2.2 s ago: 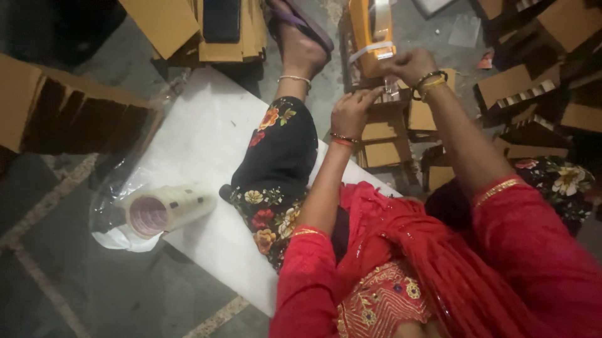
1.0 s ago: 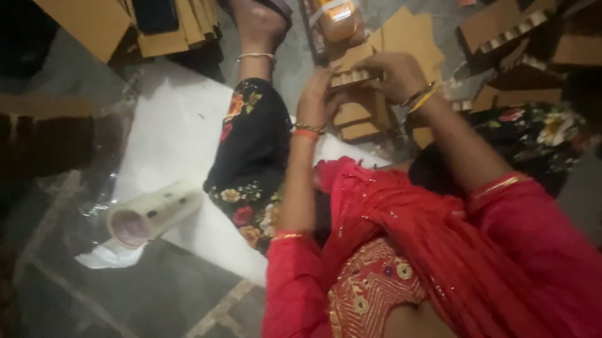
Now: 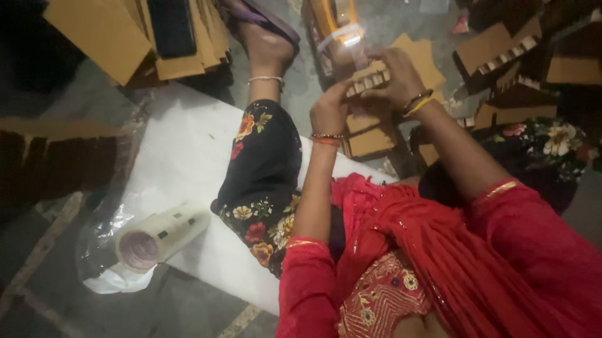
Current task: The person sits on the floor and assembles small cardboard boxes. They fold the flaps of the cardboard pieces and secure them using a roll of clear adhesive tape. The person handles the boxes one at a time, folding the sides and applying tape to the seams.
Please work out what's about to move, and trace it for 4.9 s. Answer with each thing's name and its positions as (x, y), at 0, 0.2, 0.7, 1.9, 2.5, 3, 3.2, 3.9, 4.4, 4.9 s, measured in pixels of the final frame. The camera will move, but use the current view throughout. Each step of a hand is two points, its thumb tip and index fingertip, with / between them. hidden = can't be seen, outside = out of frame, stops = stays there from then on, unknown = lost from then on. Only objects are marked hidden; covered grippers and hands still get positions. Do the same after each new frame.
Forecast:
folded honeycomb cardboard piece: (367, 91) (363, 89) (381, 103) (366, 90) (363, 92) (391, 111) (406, 151) hidden hidden hidden
folded honeycomb cardboard piece: (494, 54) (494, 54) (494, 54) (494, 54) (494, 54) (494, 54) (494, 54) (487, 49) (379, 127) (360, 104)
left hand: (344, 100)/(351, 79) (343, 103)/(352, 82) (373, 122)/(381, 107) (350, 99)/(350, 78) (348, 103)/(349, 84) (373, 130)/(373, 113) (378, 136)/(374, 124) (351, 121)/(341, 97) (344, 116)/(329, 89) (339, 120)/(339, 101)
right hand: (367, 82)/(373, 59) (356, 58)/(363, 58) (386, 83)/(385, 76) (366, 100)/(373, 104) (356, 67)/(366, 65) (409, 97)/(399, 92) (417, 140)/(411, 120) (474, 59)/(494, 45) (397, 118)/(376, 104) (379, 123)/(364, 105)

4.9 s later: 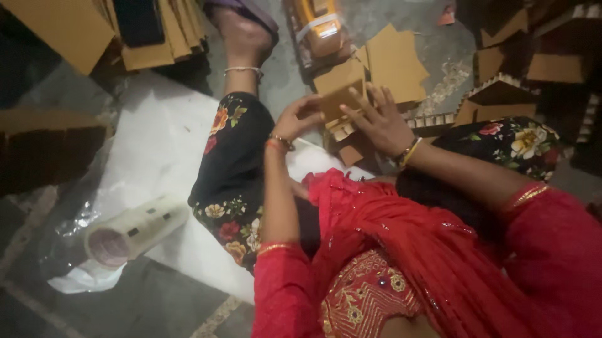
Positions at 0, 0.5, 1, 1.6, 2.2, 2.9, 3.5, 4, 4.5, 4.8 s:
folded honeycomb cardboard piece: (340, 103) (347, 119) (344, 114) (349, 112) (352, 105) (351, 112) (342, 93) (351, 83) (359, 100) (346, 97)
flat brown cardboard sheet: (395, 64) (395, 64) (396, 54) (365, 114) (359, 112) (352, 122) hidden hidden hidden hidden
left hand: (322, 117)/(322, 98) (336, 131)/(340, 109) (331, 121)/(337, 103) (338, 114)/(347, 93) (347, 121)/(342, 96) (338, 120)/(341, 100) (329, 97)/(333, 76) (326, 97)/(337, 76) (339, 107)/(349, 97) (331, 110)/(328, 102)
right hand: (361, 122)/(345, 105) (363, 94)/(370, 54) (383, 84)/(405, 29) (361, 136)/(371, 109) (354, 120)/(362, 108) (357, 120)/(353, 98) (350, 74)/(351, 76) (352, 80)/(360, 53) (357, 80)/(356, 70) (369, 78)/(361, 84)

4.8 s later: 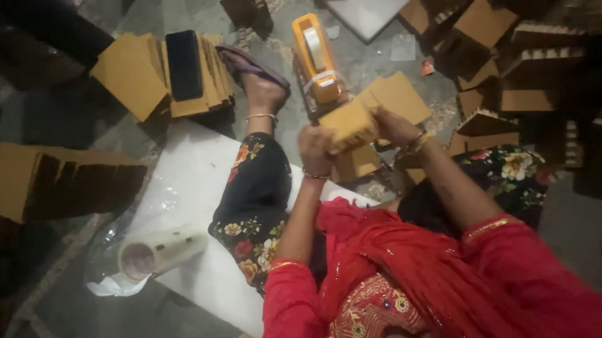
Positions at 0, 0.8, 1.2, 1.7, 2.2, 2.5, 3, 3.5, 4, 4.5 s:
left hand: (336, 138)/(333, 131) (334, 140)/(334, 124) (329, 137)/(333, 119) (328, 135)/(334, 118) (330, 135)/(339, 120) (341, 141)/(351, 129) (335, 131)/(326, 105) (337, 128)/(334, 112) stops
right hand: (370, 113)/(364, 119) (348, 130)/(345, 118) (333, 81)/(342, 85) (357, 125)/(362, 112) (343, 107)/(352, 108) (359, 113)/(362, 104) (358, 123)/(357, 110) (335, 79)/(340, 76) (359, 125)/(367, 126) (337, 95)/(346, 96)

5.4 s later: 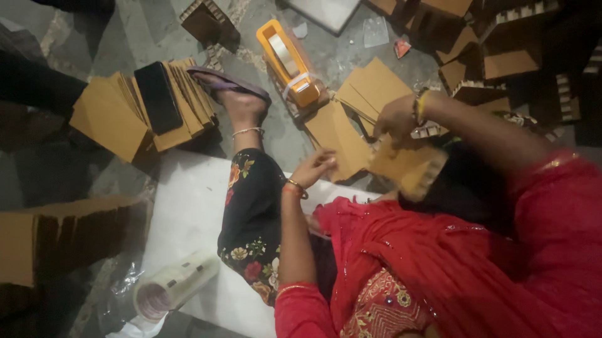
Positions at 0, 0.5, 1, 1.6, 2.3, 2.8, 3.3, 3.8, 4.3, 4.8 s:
folded honeycomb cardboard piece: (406, 164) hidden hidden (497, 45) stops
folded honeycomb cardboard piece: (447, 9) (448, 2) (415, 35) (321, 128) (331, 142) (338, 136) (333, 131) (325, 119) (330, 109) (336, 120)
flat brown cardboard sheet: (384, 86) (384, 86) (384, 86) (384, 86) (372, 80) (343, 143) (338, 139) hidden hidden hidden
left hand: (333, 159)/(334, 150) (332, 146)/(315, 125) (319, 141)/(300, 121) (311, 143)/(298, 124) (321, 155)/(320, 135) (320, 152)/(318, 132) (323, 145)/(320, 129) (310, 126)/(315, 108) (312, 125)/(317, 105) (317, 128)/(323, 114)
right hand: (390, 145)/(378, 132) (434, 33)/(451, 10) (402, 49)/(404, 35) (329, 155)/(322, 151) (371, 86)/(381, 55) (350, 145)/(353, 121) (342, 131)/(340, 119) (305, 80)/(310, 82) (335, 110)/(341, 95) (333, 107)/(334, 103)

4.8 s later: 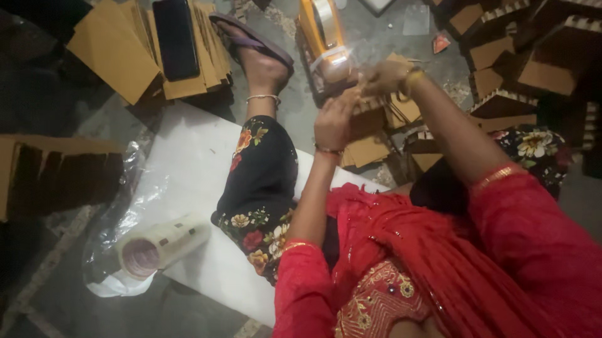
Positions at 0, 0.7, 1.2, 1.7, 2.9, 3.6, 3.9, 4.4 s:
folded honeycomb cardboard piece: (365, 108) (337, 95) (358, 104) (364, 101) (361, 105) (366, 107) (369, 104) (363, 102)
left hand: (344, 112)/(355, 99) (329, 125)/(308, 119) (341, 117)/(344, 98) (343, 110)/(347, 93) (357, 123)/(358, 103) (353, 115)/(351, 97) stops
right hand: (362, 94)/(363, 90) (362, 104)/(364, 81) (358, 63)/(361, 53) (367, 105)/(366, 109) (378, 115)/(372, 95) (352, 50)/(359, 50) (372, 112)/(378, 117) (354, 79)/(360, 70)

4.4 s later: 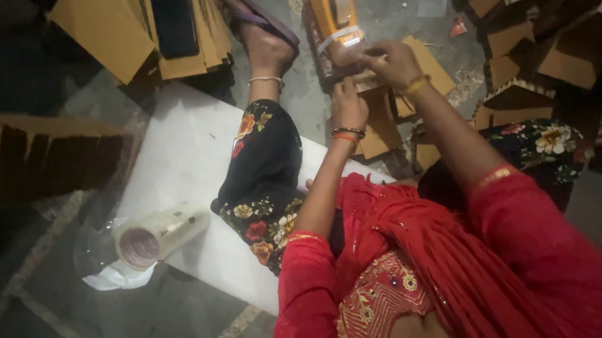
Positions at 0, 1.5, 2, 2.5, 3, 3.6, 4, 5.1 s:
folded honeycomb cardboard piece: (508, 39) hidden hidden (342, 102) (350, 100) (347, 99) (347, 100) (358, 106)
black smartphone: hidden (203, 229) (203, 229) (203, 229) (230, 173) (232, 170) (233, 167) (244, 167)
left hand: (356, 98)/(353, 82) (348, 220)/(346, 212) (274, 222)/(275, 217) (239, 190)/(225, 189) (258, 172)/(223, 166) (238, 173)/(228, 176) (246, 173)/(229, 176) (226, 167)/(215, 163)
right hand: (358, 65)/(365, 55) (359, 72)/(356, 57) (346, 116)/(340, 107) (356, 115)/(348, 107) (357, 118)/(353, 102) (355, 117)/(349, 102) (355, 117)/(349, 102) (368, 123)/(358, 110)

